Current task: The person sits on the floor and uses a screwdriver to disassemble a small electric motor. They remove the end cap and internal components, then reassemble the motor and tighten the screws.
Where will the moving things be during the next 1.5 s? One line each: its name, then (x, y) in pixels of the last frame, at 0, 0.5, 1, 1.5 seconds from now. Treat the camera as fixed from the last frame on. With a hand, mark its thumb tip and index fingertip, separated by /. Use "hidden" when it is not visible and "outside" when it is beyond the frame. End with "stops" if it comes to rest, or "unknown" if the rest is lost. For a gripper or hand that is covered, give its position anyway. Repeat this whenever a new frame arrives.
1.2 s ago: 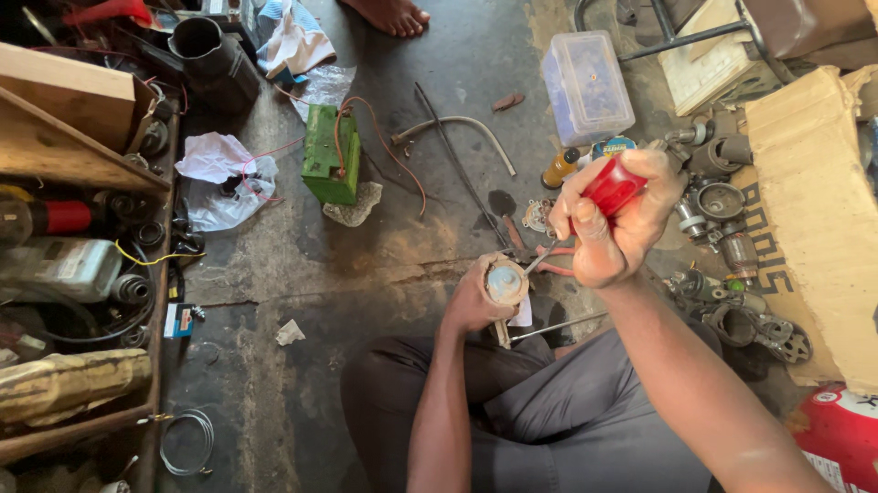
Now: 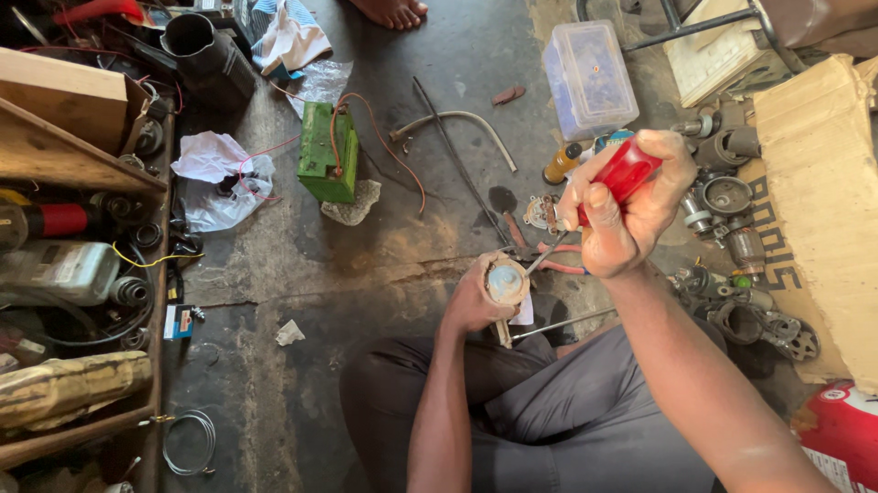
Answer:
red-handled screwdriver: (593, 205) (613, 208) (597, 206) (570, 233)
right hand: (596, 192)/(641, 143) (630, 188)/(685, 144) (669, 172)/(627, 151) (636, 161)/(606, 207)

